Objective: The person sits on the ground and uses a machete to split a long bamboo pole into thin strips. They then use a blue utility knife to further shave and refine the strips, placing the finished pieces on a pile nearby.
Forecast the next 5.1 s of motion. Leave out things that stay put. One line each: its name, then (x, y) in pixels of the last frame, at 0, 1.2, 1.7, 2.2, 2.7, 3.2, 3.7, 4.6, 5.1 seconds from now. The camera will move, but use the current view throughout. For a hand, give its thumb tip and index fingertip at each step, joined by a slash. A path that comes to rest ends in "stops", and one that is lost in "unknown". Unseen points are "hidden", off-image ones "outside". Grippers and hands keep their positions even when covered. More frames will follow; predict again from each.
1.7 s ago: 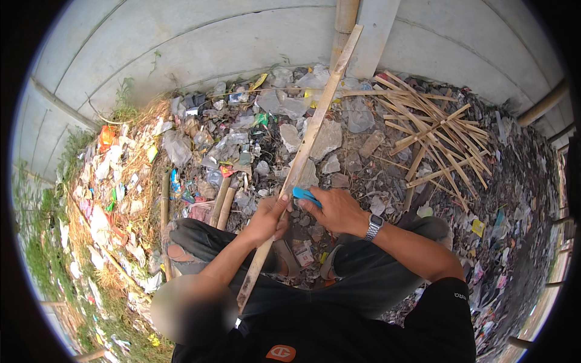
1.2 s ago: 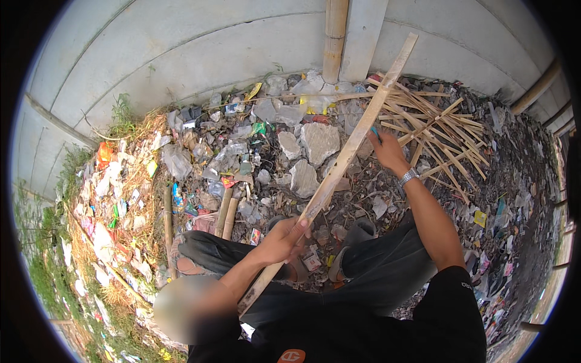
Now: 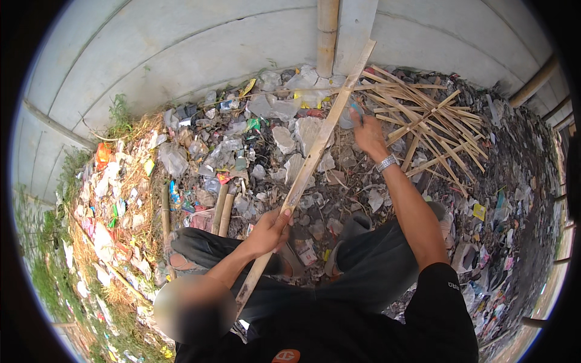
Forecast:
long bamboo strip: (301, 183) (291, 188) (298, 178) (311, 170) (326, 159) (286, 169) (279, 177) (282, 177) (295, 181)
blue utility knife: (358, 111) (350, 118) (367, 110) (334, 129) (355, 114) (305, 179) (306, 164) (296, 191) (337, 121)
left hand: (286, 212)/(286, 227) (276, 227)/(278, 240) (271, 236)/(277, 248) (290, 223)/(293, 222) (303, 212)/(304, 213) (282, 188)/(288, 192) (282, 194)/(284, 200) (280, 200)/(280, 200) (289, 210)/(287, 215)
right hand: (355, 113)/(363, 131) (351, 115)/(358, 136) (355, 110)/(353, 121) (319, 140)/(334, 153) (337, 122)/(347, 137) (301, 185)/(320, 189) (307, 159)/(325, 167) (290, 197)/(309, 196) (332, 120)/(348, 135)

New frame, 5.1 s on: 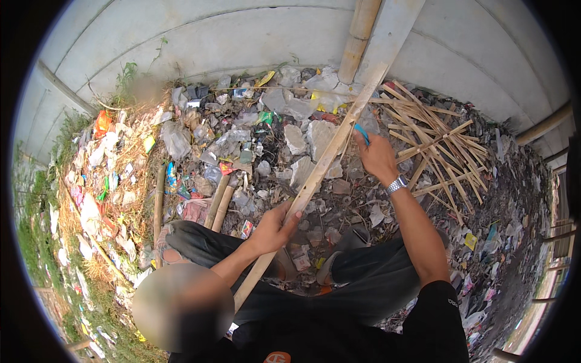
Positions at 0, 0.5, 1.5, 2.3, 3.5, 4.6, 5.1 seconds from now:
long bamboo strip: (310, 188) (310, 185) (318, 190) (314, 193) (299, 205) (295, 204) (306, 207)
blue utility knife: (362, 133) (387, 127) (375, 135) (411, 113) (334, 183) (329, 187) (446, 123)
left hand: (300, 217)/(297, 221) (297, 214)/(297, 218) (309, 213)/(301, 214) (295, 233)/(297, 234) (319, 191)/(314, 183) (310, 199)/(304, 192) (313, 214)/(307, 212)
right hand: (359, 131)/(369, 149) (384, 129)/(391, 147) (366, 136)/(374, 147) (399, 111)/(397, 123) (327, 188)/(341, 193) (322, 191)/(338, 194) (445, 117)/(439, 142)

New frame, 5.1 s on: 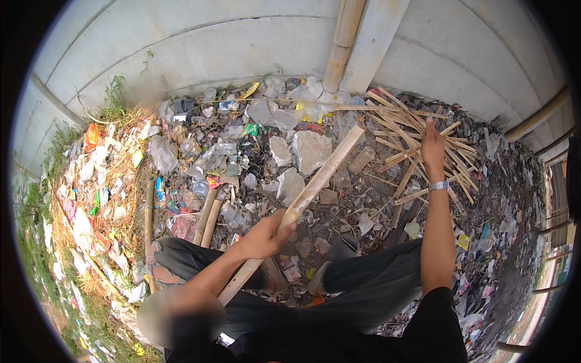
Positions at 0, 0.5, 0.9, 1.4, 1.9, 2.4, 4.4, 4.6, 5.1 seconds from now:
long bamboo strip: (289, 221) (281, 214) (293, 229) (281, 210) (291, 230) (280, 214) (281, 211) (277, 213) (293, 229)
blue utility knife: (428, 127) (310, 204) (422, 129) (312, 204) (310, 205) (309, 206) (311, 202) (309, 200) (418, 139)
left hand: (295, 228)/(290, 226) (292, 213)/(291, 207) (296, 232)/(293, 225) (287, 205)/(284, 220) (298, 227)/(295, 240) (285, 202)/(288, 217) (288, 209)/(283, 212) (286, 211)/(278, 211) (294, 231)/(286, 230)
right hand: (426, 120)/(422, 146) (303, 209)/(320, 217) (415, 121)/(409, 147) (304, 209)/(321, 215) (432, 111)/(426, 134) (301, 213)/(320, 214) (307, 202)/(325, 210) (302, 204)/(322, 210) (416, 131)/(409, 154)

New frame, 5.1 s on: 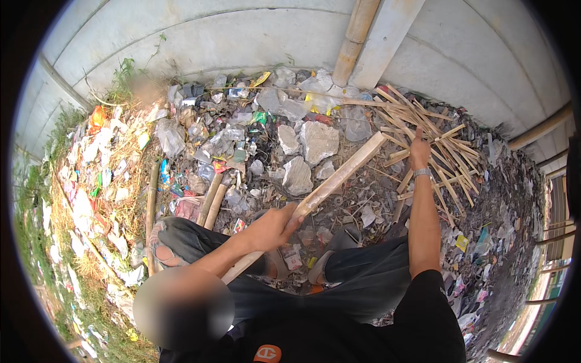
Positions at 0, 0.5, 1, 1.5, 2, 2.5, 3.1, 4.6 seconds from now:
long bamboo strip: (298, 213) (284, 192) (289, 196) (299, 212) (287, 196) (291, 201) (294, 197) (286, 208)
blue utility knife: (420, 134) (330, 177) (318, 192) (316, 193) (313, 195) (314, 197) (402, 125) hidden
left hand: (299, 215)/(291, 215) (287, 188)/(283, 207) (290, 191)/(288, 210) (298, 214)/(291, 230) (287, 191)/(286, 210) (292, 195)/(294, 213) (293, 198)/(293, 215) (286, 202)/(285, 221)
right hand: (418, 127)/(411, 149) (324, 176)/(342, 191) (309, 197)/(326, 206) (429, 113)/(424, 140) (308, 198)/(328, 209) (306, 202)/(327, 213) (399, 126)/(393, 145) (459, 115)/(449, 134)

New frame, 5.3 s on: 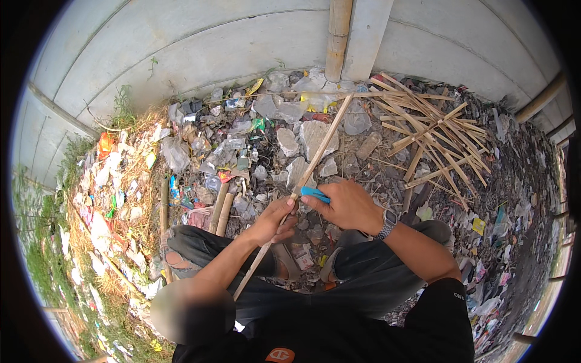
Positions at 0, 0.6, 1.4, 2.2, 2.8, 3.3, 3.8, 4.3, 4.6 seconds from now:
long bamboo strip: (292, 199) (297, 215) (285, 199) (285, 203) (284, 204) (292, 210) (284, 205) (296, 212) (291, 205)
blue utility knife: (314, 193) (430, 108) (314, 177) (349, 144) (310, 192) (382, 117) (310, 192) (415, 107) (387, 114)
left hand: (290, 197)/(292, 214) (296, 214)/(302, 221) (282, 198)/(285, 213) (292, 202)/(295, 210) (291, 203)/(294, 204) (299, 215)/(294, 212) (291, 206)/(284, 204) (298, 217)/(290, 212) (296, 212)/(287, 209)
right hand: (309, 197)/(331, 201) (417, 102)/(420, 123) (309, 175)/(329, 186) (344, 146)/(357, 160) (301, 196)/(321, 204) (374, 120)/(386, 142) (303, 198)/(322, 202) (406, 104)/(410, 127) (380, 116)/(389, 135)

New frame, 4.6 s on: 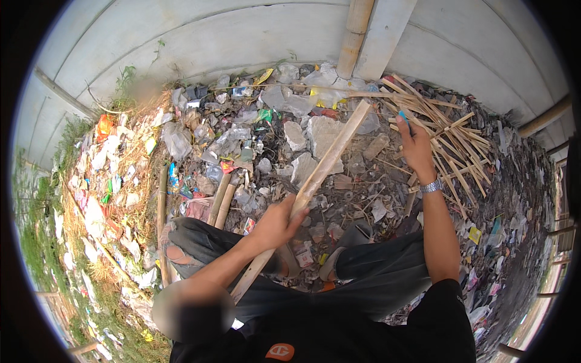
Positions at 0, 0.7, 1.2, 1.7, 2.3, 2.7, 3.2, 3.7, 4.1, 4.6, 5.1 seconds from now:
long bamboo strip: (300, 203) (316, 223) (307, 210) (301, 201) (295, 198) (297, 202) (299, 200) (301, 211) (293, 208) (303, 212) (304, 214)
blue utility knife: (404, 119) (395, 128) (387, 136) (332, 186) (319, 181) (323, 186) (328, 191) (380, 133) (337, 167) (379, 129) (383, 138)
left hand: (306, 211)/(296, 207) (314, 235)/(306, 228) (304, 216)/(302, 227) (296, 203)/(293, 218) (303, 186)/(300, 204) (298, 200)/(296, 219) (305, 197)/(313, 185) (301, 207)/(314, 200) (294, 206)/(306, 198) (302, 209)/(313, 201) (303, 215)/(312, 203)
right hand: (398, 121)/(403, 140) (428, 109)/(425, 131) (372, 131)/(369, 141) (322, 191)/(330, 193) (311, 188)/(334, 192) (446, 101)/(439, 127) (321, 198)/(340, 205) (370, 133)/(380, 155) (335, 163)/(349, 181) (379, 133)/(377, 140) (377, 134)/(389, 156)

